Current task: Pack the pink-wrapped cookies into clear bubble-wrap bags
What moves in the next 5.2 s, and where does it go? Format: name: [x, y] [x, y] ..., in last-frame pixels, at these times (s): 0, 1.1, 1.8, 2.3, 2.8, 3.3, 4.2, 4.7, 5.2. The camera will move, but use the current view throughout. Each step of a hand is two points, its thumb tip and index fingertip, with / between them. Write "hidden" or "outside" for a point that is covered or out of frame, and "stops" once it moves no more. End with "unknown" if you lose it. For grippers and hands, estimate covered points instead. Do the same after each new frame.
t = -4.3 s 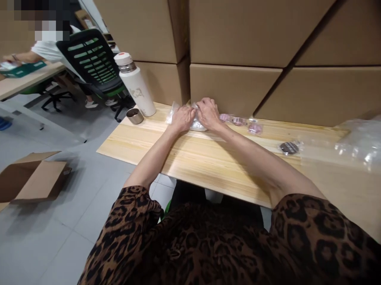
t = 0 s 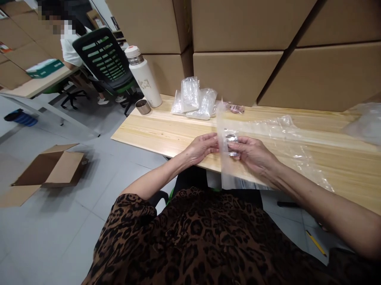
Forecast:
clear air-cushion bag: [262, 150] [254, 153] [269, 154] [270, 162] [271, 156] [272, 151] [272, 155] [242, 115] [246, 131]
dark wrapped cookie: [232, 144] [237, 132] hidden hidden hidden hidden hidden hidden hidden
left hand: [221, 135]/[221, 138] [237, 133]/[238, 132] [252, 157]/[252, 138] [257, 135]/[256, 136] [251, 132]/[252, 134] [256, 131]/[257, 131] [273, 140]/[270, 138] [258, 122]/[251, 110] [248, 124]/[237, 120]

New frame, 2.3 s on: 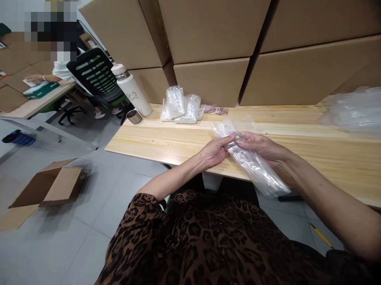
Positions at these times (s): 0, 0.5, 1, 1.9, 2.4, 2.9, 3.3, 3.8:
clear air-cushion bag: [250, 158] [252, 153] [252, 148] [249, 151] [216, 118] [224, 131] [197, 102] [192, 105]
left hand: [238, 134]/[237, 135] [233, 132]/[233, 133] [236, 131]/[236, 130] [249, 138]/[248, 136] [230, 123]/[225, 113] [225, 125]/[217, 122] [193, 94]/[186, 92] [190, 97]/[189, 98]
right hand: [234, 143]/[232, 139] [229, 158]/[230, 135] [231, 150]/[233, 130] [243, 148]/[233, 140] [253, 132]/[231, 138] [232, 129]/[217, 129] [193, 108]/[200, 108] [204, 100]/[206, 100]

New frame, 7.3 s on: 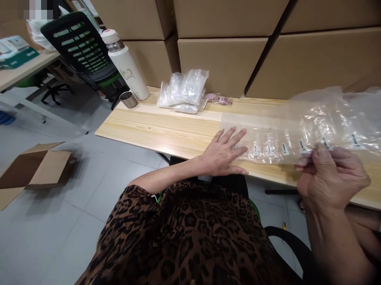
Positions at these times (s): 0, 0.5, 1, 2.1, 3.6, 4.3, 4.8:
clear air-cushion bag with black valve marks: [298, 135] [284, 142] [265, 146] [253, 145] [250, 149] [256, 141] [256, 145]
pink-wrapped cookie: [213, 98] [213, 98] [213, 98] [221, 128] [208, 138] hidden hidden
pink-wrapped cookie: [225, 101] [225, 101] [225, 101] [225, 101] [228, 96] [230, 138] hidden
left hand: [251, 173]/[249, 154] [213, 141]/[215, 129] [219, 145]/[221, 140] [210, 140]/[206, 135] [213, 132]/[210, 128] [220, 127]/[215, 125] [235, 133]/[227, 128]
right hand: [310, 148]/[324, 155] [311, 161]/[335, 173] unknown

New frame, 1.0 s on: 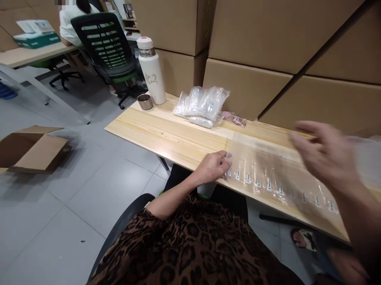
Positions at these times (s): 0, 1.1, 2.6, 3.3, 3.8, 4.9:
clear air-cushion bag with black valve marks: [280, 174] [270, 171] [264, 173] [272, 168] [271, 171] [264, 161]
pink-wrapped cookie: [227, 116] [237, 148] [223, 154] hidden hidden hidden
pink-wrapped cookie: [239, 121] [239, 121] [243, 117] [249, 161] hidden hidden
left hand: [232, 164]/[232, 158] [223, 157]/[220, 151] [227, 149]/[224, 145] [236, 146]/[230, 143] [251, 155]/[243, 149] [254, 149]/[250, 147]

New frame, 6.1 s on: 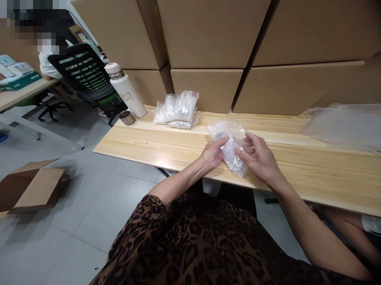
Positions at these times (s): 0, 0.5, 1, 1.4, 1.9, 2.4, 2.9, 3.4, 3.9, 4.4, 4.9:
clear air-cushion bag with black valve marks: [230, 146] [241, 141] [232, 142] [231, 125] [223, 133] [231, 131] [233, 125] [235, 124] [229, 125] [215, 123] [213, 116]
left hand: [232, 136]/[230, 136] [235, 131]/[238, 132] [237, 130]/[230, 128] [236, 124]/[228, 120] [231, 127]/[226, 129] [240, 133]/[233, 134] [228, 129]/[226, 133] [230, 130]/[227, 132] [225, 126]/[222, 132] [217, 117]/[214, 124] [213, 122]/[209, 112]
right hand: [233, 151]/[236, 136] [237, 151]/[235, 137] [233, 155]/[230, 151] [251, 140]/[224, 154] [240, 137]/[231, 136] [225, 148]/[224, 152] [225, 140]/[226, 141] [224, 139]/[227, 138] [222, 138]/[228, 139] [213, 128]/[222, 132] [208, 120]/[220, 123]

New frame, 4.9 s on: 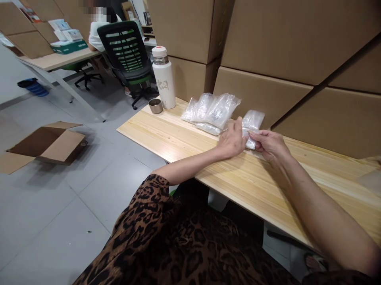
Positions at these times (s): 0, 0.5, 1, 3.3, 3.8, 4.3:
clear air-cushion bag: [224, 110] [224, 110] [225, 108] [205, 107] [206, 105] [208, 106]
clear air-cushion bag with black valve marks: [251, 128] [243, 128] [236, 131] [239, 133] stops
left hand: [247, 135]/[245, 123] [238, 138]/[243, 132] [231, 117]/[227, 103] [286, 154]/[263, 138] [224, 119]/[219, 106] [211, 118]/[200, 100]
right hand: [243, 132]/[254, 138] [243, 132]/[245, 133] [240, 134]/[236, 134] unknown

